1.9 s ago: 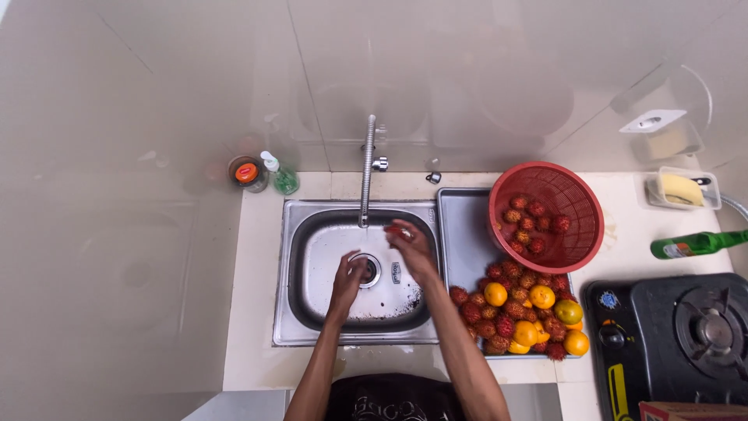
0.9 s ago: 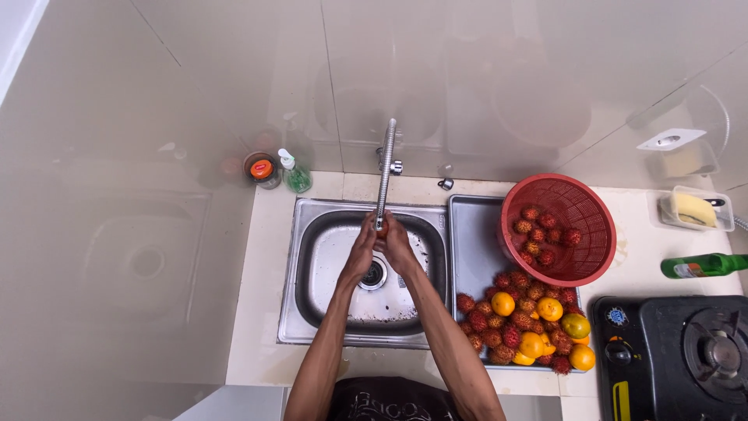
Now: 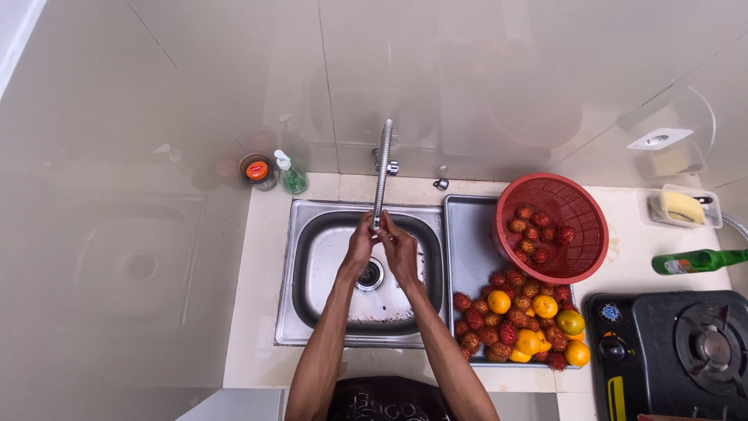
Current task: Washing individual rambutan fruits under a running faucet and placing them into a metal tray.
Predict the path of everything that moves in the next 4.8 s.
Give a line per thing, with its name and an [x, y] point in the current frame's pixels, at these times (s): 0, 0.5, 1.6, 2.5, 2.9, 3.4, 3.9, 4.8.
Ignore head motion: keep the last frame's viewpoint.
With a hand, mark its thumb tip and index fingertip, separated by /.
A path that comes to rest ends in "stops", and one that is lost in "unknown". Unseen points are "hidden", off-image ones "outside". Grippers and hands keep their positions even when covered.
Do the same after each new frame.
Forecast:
left hand: [371, 217]/[381, 210] [378, 226]/[386, 225] [373, 223]/[384, 230] [373, 230]/[373, 210] [377, 236]/[363, 207] [374, 232]/[367, 213] [369, 222]/[377, 225] [382, 224]/[373, 210]
right hand: [378, 231]/[383, 210] [372, 226]/[366, 217] [374, 208]/[358, 211] [380, 228]/[379, 210] [380, 219]/[367, 222] [381, 213]/[376, 217] [387, 220]/[378, 224] [389, 225]/[386, 212]

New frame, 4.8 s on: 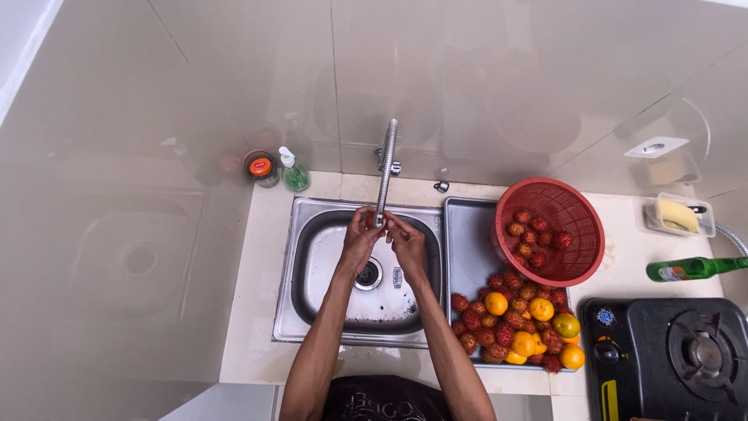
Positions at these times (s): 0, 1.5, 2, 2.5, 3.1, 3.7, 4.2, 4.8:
left hand: [383, 223]/[375, 209] [375, 212]/[383, 209] [381, 209]/[386, 209] [393, 232]/[387, 210] [378, 234]/[377, 207] [376, 232]/[378, 206] [374, 235]/[376, 213] [381, 239]/[380, 221]
right hand: [391, 224]/[387, 211] [394, 234]/[390, 218] [387, 241]/[392, 217] [391, 230]/[385, 216] [377, 226]/[372, 216] [379, 222]/[369, 219] [363, 230]/[366, 221] [381, 223]/[372, 225]

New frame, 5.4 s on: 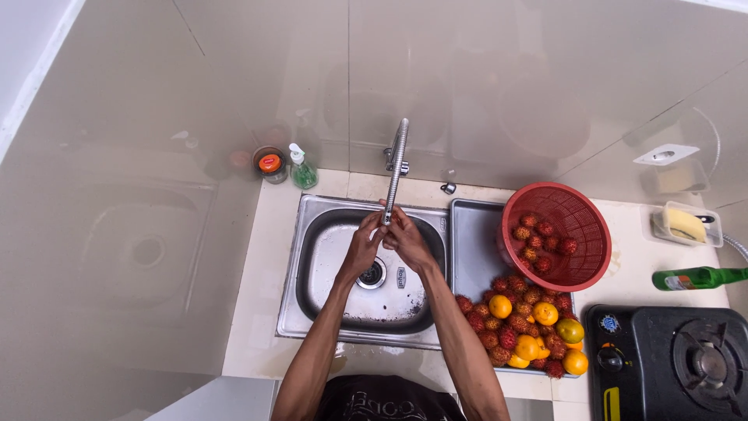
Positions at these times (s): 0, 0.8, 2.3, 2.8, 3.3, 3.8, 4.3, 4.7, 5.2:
left hand: [386, 226]/[389, 212] [367, 218]/[370, 214] [394, 247]/[367, 205] [391, 252]/[360, 206] [394, 253]/[365, 207] [391, 248]/[365, 208] [383, 241]/[364, 208] stops
right hand: [384, 220]/[381, 203] [385, 214]/[374, 212] [394, 202]/[374, 202] [391, 201]/[381, 220] [383, 206]/[376, 205] [383, 213]/[381, 221] [390, 206]/[380, 214] [388, 205]/[378, 207] [386, 206]/[377, 209]

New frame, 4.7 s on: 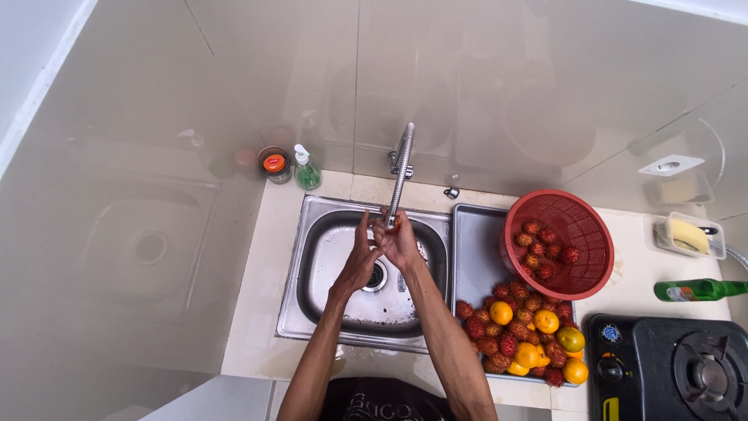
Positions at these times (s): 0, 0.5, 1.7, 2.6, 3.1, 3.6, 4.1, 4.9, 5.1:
red rambutan: [390, 225] [388, 224] [388, 234] [388, 227] [383, 227] [384, 245] [361, 220] [354, 211] [352, 213]
left hand: [385, 247]/[367, 210] [385, 248]/[369, 211] [386, 249]/[370, 213] [385, 250]/[368, 216] [384, 249]/[365, 214] [390, 254]/[385, 234] [349, 214]/[363, 220] [362, 223]/[337, 197] [360, 226]/[348, 202]
right hand: [391, 207]/[381, 210] [389, 208]/[380, 211] [380, 214]/[381, 219] [390, 208]/[384, 209] [383, 211]/[376, 202] [382, 239]/[381, 229] [412, 268]/[407, 258] [418, 297]/[411, 288] [419, 296]/[412, 287]

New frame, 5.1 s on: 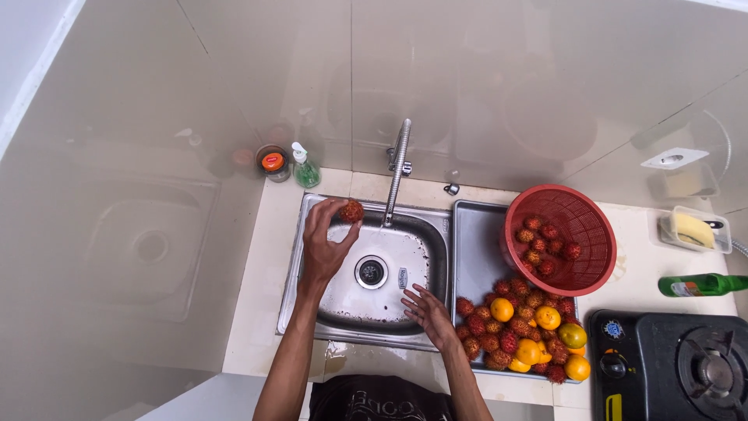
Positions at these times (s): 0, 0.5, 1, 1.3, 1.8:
red rambutan: [351, 212] [380, 252] [400, 250] [399, 250] [454, 256]
left hand: [359, 224]/[346, 200] [385, 261]/[370, 240] [401, 244]/[396, 242] [398, 242]/[393, 243] [404, 269]/[398, 260]
right hand: [420, 294]/[414, 285] [393, 265]/[400, 268] [401, 264]/[412, 249] [399, 262]/[414, 240] [445, 263]/[499, 234]

